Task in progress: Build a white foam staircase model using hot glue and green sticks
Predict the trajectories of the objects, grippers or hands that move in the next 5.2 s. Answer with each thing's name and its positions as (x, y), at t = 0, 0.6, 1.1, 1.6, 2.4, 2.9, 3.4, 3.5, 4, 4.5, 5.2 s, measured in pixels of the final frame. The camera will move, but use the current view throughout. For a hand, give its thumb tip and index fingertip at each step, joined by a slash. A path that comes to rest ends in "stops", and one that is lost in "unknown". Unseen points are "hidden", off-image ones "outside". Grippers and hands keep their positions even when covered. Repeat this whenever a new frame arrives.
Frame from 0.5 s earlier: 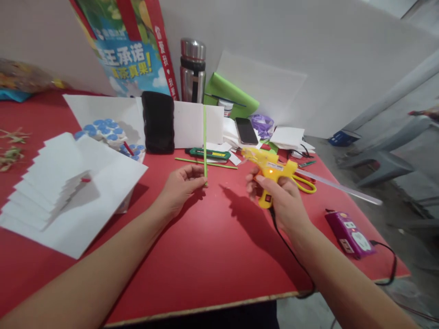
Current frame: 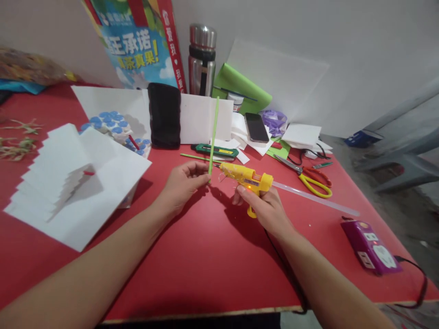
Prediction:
yellow hot glue gun: (251, 179) (250, 178) (250, 177) (251, 176) (249, 180) (247, 181) (246, 183) (246, 182) (245, 184) (292, 180) (307, 185)
thin green stick: (214, 137) (219, 138) (219, 137) (221, 137) (215, 136) (212, 134) (209, 133) (209, 133) (209, 128) (209, 130) (224, 139)
left hand: (215, 176)/(209, 170) (218, 179)/(213, 174) (220, 177)/(214, 172) (219, 177)/(215, 171) (217, 177)/(212, 168) (216, 175)/(211, 166) (216, 174)/(209, 165) (216, 174)/(210, 164) (215, 172)/(207, 164) (214, 172)/(209, 164) (226, 186)/(221, 180)
right hand: (239, 188)/(238, 203) (238, 187)/(240, 203) (238, 187)/(240, 200) (238, 186)/(242, 201) (236, 187)/(243, 206) (235, 190)/(239, 206) (235, 191)/(236, 204) (234, 191)/(236, 204) (232, 194)/(231, 202) (276, 184)/(280, 195) (326, 233)/(316, 228)

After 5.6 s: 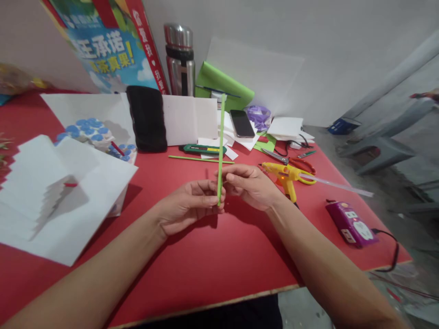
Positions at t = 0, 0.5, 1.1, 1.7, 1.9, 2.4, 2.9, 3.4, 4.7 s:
thin green stick: (222, 149) (230, 144) (229, 152) (227, 153) (229, 155) (240, 149) (244, 150) (246, 151) (251, 153)
left hand: (223, 202)/(222, 195) (225, 208)/(226, 201) (227, 207)/(228, 200) (226, 205)/(229, 198) (226, 203)/(229, 196) (225, 190)/(226, 191) (224, 191)/(225, 190) (226, 188)/(225, 185) (226, 183)/(221, 184)
right hand: (226, 175)/(218, 172) (226, 188)/(221, 183) (226, 188)/(222, 184) (226, 185)/(221, 181) (226, 184)/(226, 181) (226, 173)/(229, 173) (219, 185)/(224, 178) (219, 181)/(224, 177) (218, 180)/(223, 176)

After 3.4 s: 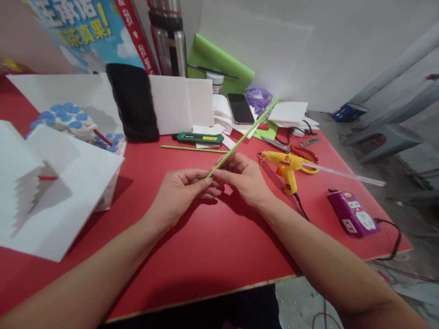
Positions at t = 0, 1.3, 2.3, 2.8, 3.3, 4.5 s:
thin green stick: (244, 138) (249, 140) (242, 141) (246, 147) stops
right hand: (213, 171)/(219, 167) (212, 171)/(218, 166) (213, 172)/(216, 169) (216, 163)/(223, 175) (220, 160)/(221, 175) (225, 152)/(221, 173)

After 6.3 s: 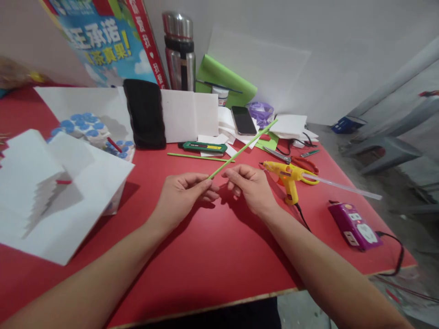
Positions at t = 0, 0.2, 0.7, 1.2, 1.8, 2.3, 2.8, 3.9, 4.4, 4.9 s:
thin green stick: (244, 148) (244, 151) (245, 155) (245, 151) (247, 151) (240, 158) (235, 163) stops
left hand: (217, 180)/(216, 183) (219, 182)/(218, 187) (222, 185)/(223, 187) (226, 186)/(219, 192) (228, 190)/(227, 193) (219, 187)/(226, 190) (224, 190)/(220, 196) (217, 194)/(227, 192) (219, 193)/(225, 191) (216, 186)/(229, 192)
right hand: (226, 168)/(225, 178) (226, 168)/(225, 175) (229, 166)/(227, 176) (222, 172)/(224, 184) (222, 176)/(225, 184) (223, 176)/(227, 185) (221, 177)/(227, 192) (224, 173)/(221, 185) (223, 175)/(218, 185) (227, 173)/(222, 181)

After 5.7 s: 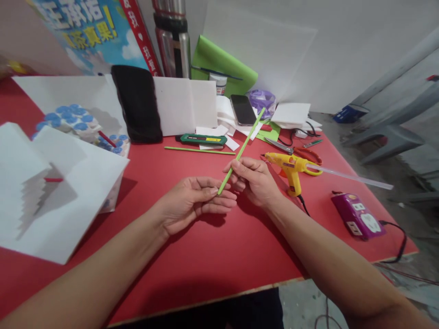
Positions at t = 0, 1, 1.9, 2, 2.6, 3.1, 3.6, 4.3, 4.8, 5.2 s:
left hand: (222, 192)/(230, 190) (217, 172)/(225, 182) (223, 187)/(229, 183) (223, 185)/(226, 185) (225, 184)/(224, 188) (221, 184)/(231, 183) (222, 192)/(229, 183) (224, 188)/(227, 192) (228, 188)/(224, 190) (227, 187)/(224, 190)
right hand: (233, 160)/(226, 170) (228, 164)/(222, 173) (227, 164)/(221, 172) (226, 166)/(219, 175) (223, 170)/(217, 178) (229, 164)/(223, 171) (231, 164)/(224, 172) (230, 162)/(221, 171) (217, 174)/(231, 185) (218, 170)/(229, 183)

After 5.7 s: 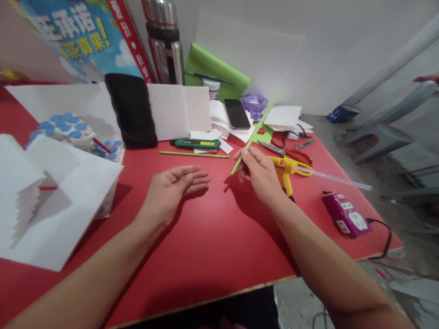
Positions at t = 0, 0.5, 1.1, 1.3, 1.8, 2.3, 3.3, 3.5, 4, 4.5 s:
thin green stick: (255, 133) (205, 155) (207, 159) stops
left hand: (201, 173)/(201, 169) (181, 154)/(213, 167) (214, 179)/(213, 188) (215, 187)/(210, 192) (216, 194)/(214, 189) (215, 186)/(219, 186) (226, 196)/(224, 207) (219, 190)/(222, 200) (215, 187)/(223, 180) (188, 164)/(187, 150)
right hand: (240, 147)/(236, 160) (226, 159)/(227, 160) (211, 184)/(225, 195) (212, 188)/(228, 196) (212, 190)/(228, 198) (213, 189)/(232, 194) (209, 195)/(232, 198) (208, 192)/(231, 201) (230, 172)/(217, 170) (226, 169)/(212, 162)

